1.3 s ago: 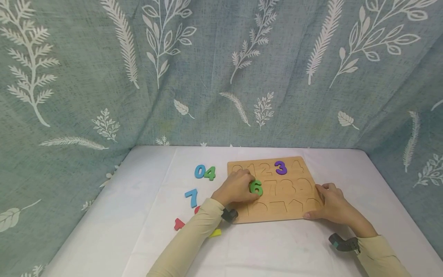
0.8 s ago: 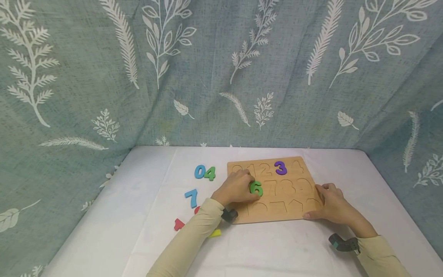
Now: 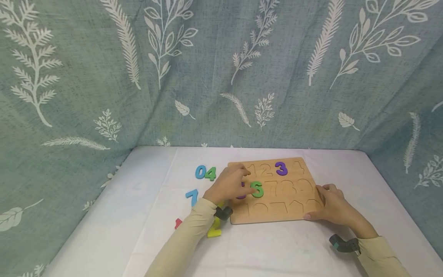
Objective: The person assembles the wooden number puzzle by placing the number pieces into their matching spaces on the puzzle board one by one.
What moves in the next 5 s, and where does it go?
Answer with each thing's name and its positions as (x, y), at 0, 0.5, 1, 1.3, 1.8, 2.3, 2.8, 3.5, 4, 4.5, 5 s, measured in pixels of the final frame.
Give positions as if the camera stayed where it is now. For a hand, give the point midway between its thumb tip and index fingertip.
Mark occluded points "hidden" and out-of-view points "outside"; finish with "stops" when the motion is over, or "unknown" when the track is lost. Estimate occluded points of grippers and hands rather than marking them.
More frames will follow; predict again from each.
left hand: (244, 182) (221, 173) (200, 169) (188, 173) (181, 185) (181, 195) (183, 200) (184, 201) (183, 200) (184, 199) (190, 194)

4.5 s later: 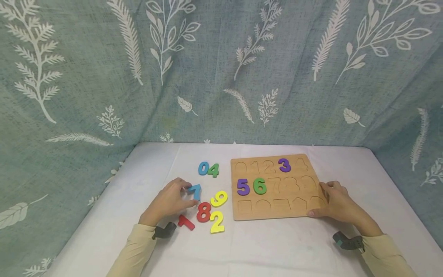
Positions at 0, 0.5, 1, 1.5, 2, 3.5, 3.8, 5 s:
blue number 7 piece: (196, 192) (202, 187) (214, 180) (224, 175) (235, 173) (264, 168) (270, 168) (278, 178)
left hand: (187, 195) (193, 191) (204, 184) (215, 179) (226, 176) (255, 170) (260, 171) (268, 180)

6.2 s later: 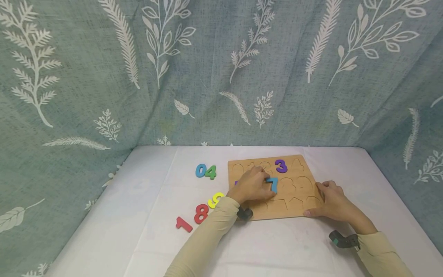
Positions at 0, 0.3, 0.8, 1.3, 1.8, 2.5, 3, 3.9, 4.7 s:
left hand: (263, 185) (263, 186) (262, 185) (263, 184) (252, 170) (204, 168) (189, 191) (177, 224) (176, 226)

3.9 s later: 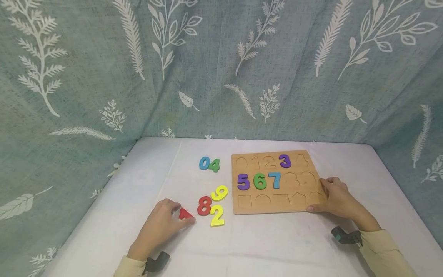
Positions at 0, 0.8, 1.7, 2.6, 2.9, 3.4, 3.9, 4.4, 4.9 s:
red number 1 piece: (186, 215) (185, 214) (191, 198) (207, 172) (217, 166) (227, 159) (239, 156) (245, 154) (250, 154)
left hand: (180, 215) (179, 216) (185, 201) (201, 176) (210, 169) (221, 163) (232, 159) (237, 156) (243, 156)

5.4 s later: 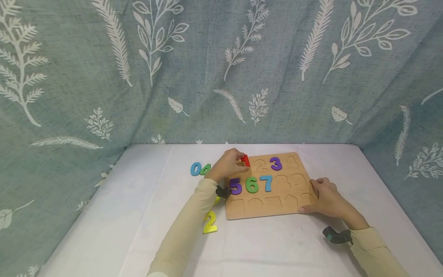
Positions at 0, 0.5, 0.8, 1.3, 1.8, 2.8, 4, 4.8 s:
left hand: (239, 162) (242, 169) (241, 170) (241, 167) (237, 162) (204, 166) (199, 218) (201, 223)

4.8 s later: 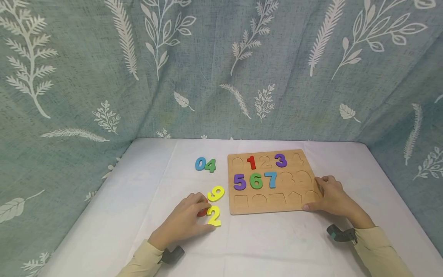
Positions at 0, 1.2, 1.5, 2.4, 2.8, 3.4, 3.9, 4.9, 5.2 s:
yellow number 2 piece: (214, 216) (218, 196) (222, 184) (238, 166) (249, 159) (256, 156) (261, 155) (266, 159) (266, 161)
left hand: (205, 217) (209, 197) (212, 187) (230, 169) (239, 162) (247, 159) (252, 158) (256, 164) (255, 166)

